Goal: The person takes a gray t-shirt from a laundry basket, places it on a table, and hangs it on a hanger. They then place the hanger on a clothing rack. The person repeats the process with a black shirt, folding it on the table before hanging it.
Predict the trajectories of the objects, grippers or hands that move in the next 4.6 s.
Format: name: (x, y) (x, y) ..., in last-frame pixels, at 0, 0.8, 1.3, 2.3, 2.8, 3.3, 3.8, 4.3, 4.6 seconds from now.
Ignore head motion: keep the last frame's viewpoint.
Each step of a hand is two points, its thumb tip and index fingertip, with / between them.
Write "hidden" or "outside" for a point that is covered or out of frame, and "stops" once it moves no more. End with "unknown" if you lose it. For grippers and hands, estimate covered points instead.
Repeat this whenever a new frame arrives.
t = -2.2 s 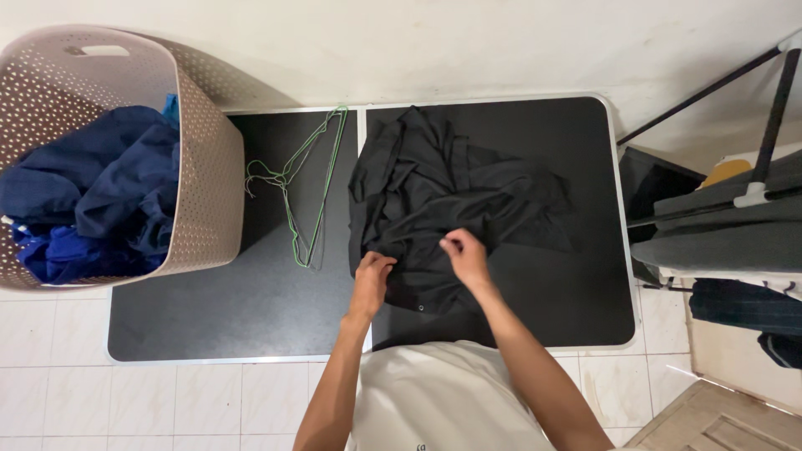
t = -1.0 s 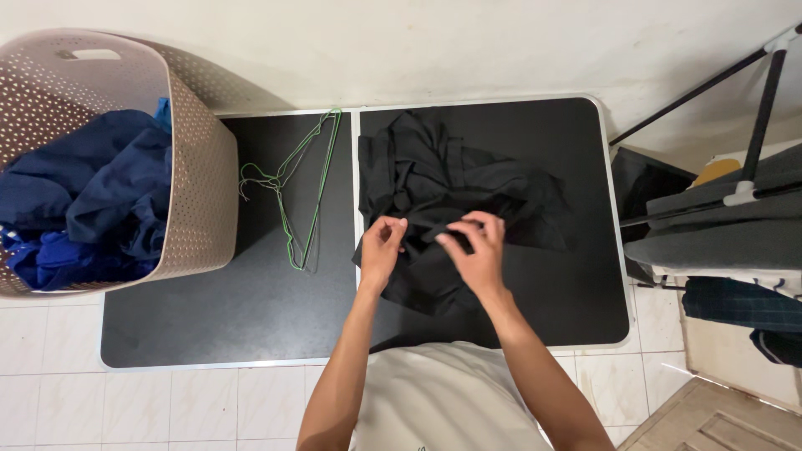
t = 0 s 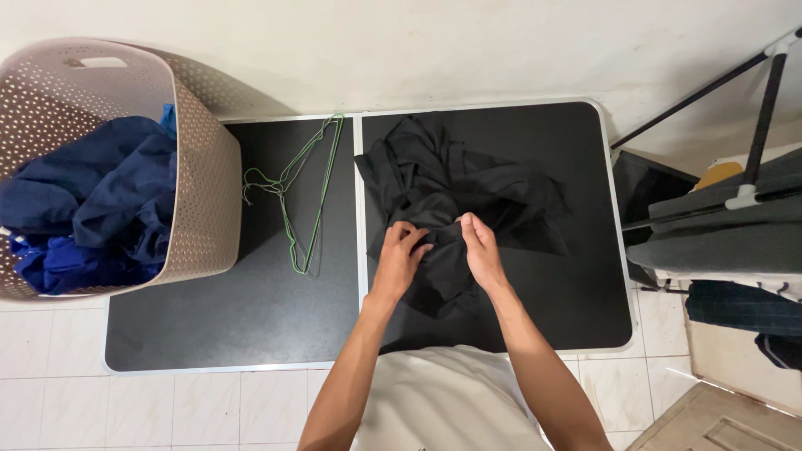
left hand: (427, 247)/(426, 234) (421, 237)/(418, 237) (416, 228)/(415, 230) (386, 230)/(387, 233) (426, 246)/(428, 236) (417, 235)/(415, 230) (417, 231)/(417, 228) (390, 222)/(395, 224) (417, 241)/(417, 241)
right hand: (466, 217)/(456, 230) (474, 217)/(470, 225) (430, 248)/(437, 241) (451, 241)/(460, 241) (456, 226)/(454, 232) (469, 223)/(469, 228) (434, 246)/(436, 235) (441, 260)/(445, 255) (434, 237)/(445, 234)

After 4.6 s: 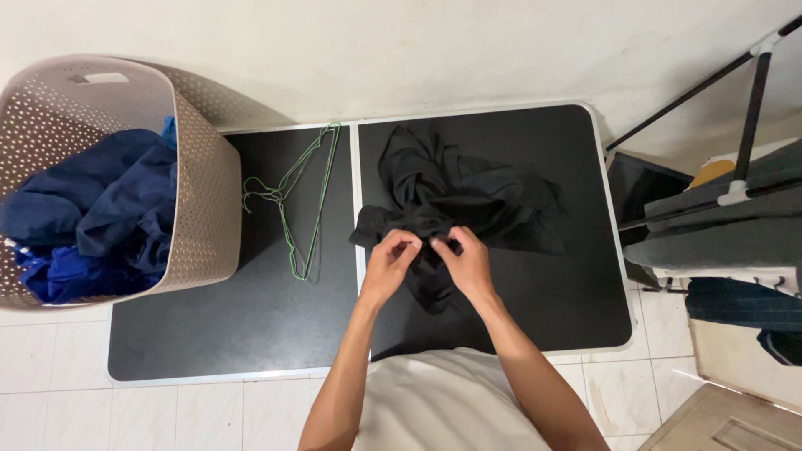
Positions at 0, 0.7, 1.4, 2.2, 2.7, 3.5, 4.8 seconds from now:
left hand: (416, 245)/(417, 246) (424, 245)/(421, 224) (395, 220)/(408, 230) (384, 226)/(392, 237) (417, 247)/(423, 239) (424, 235)/(416, 237) (432, 240)/(430, 237)
right hand: (433, 241)/(445, 238) (442, 242)/(446, 243) (456, 249)/(449, 242) (446, 253)/(451, 249) (450, 256)/(450, 252) (454, 262)/(453, 253) (446, 257)/(451, 253)

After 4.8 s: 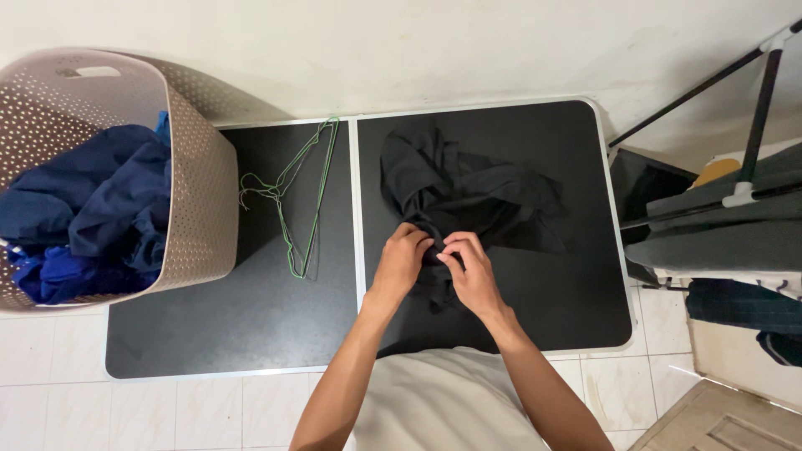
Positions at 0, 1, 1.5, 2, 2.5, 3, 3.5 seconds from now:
left hand: (428, 239)/(426, 235) (412, 248)/(413, 243) (411, 237)/(410, 238) (387, 226)/(389, 231) (399, 229)/(399, 228) (422, 244)/(418, 239) (414, 244)/(412, 241)
right hand: (442, 255)/(447, 252) (456, 232)/(460, 232) (427, 260)/(428, 250) (438, 268)/(440, 265) (435, 244)/(433, 246) (447, 237)/(443, 243) (456, 234)/(451, 242)

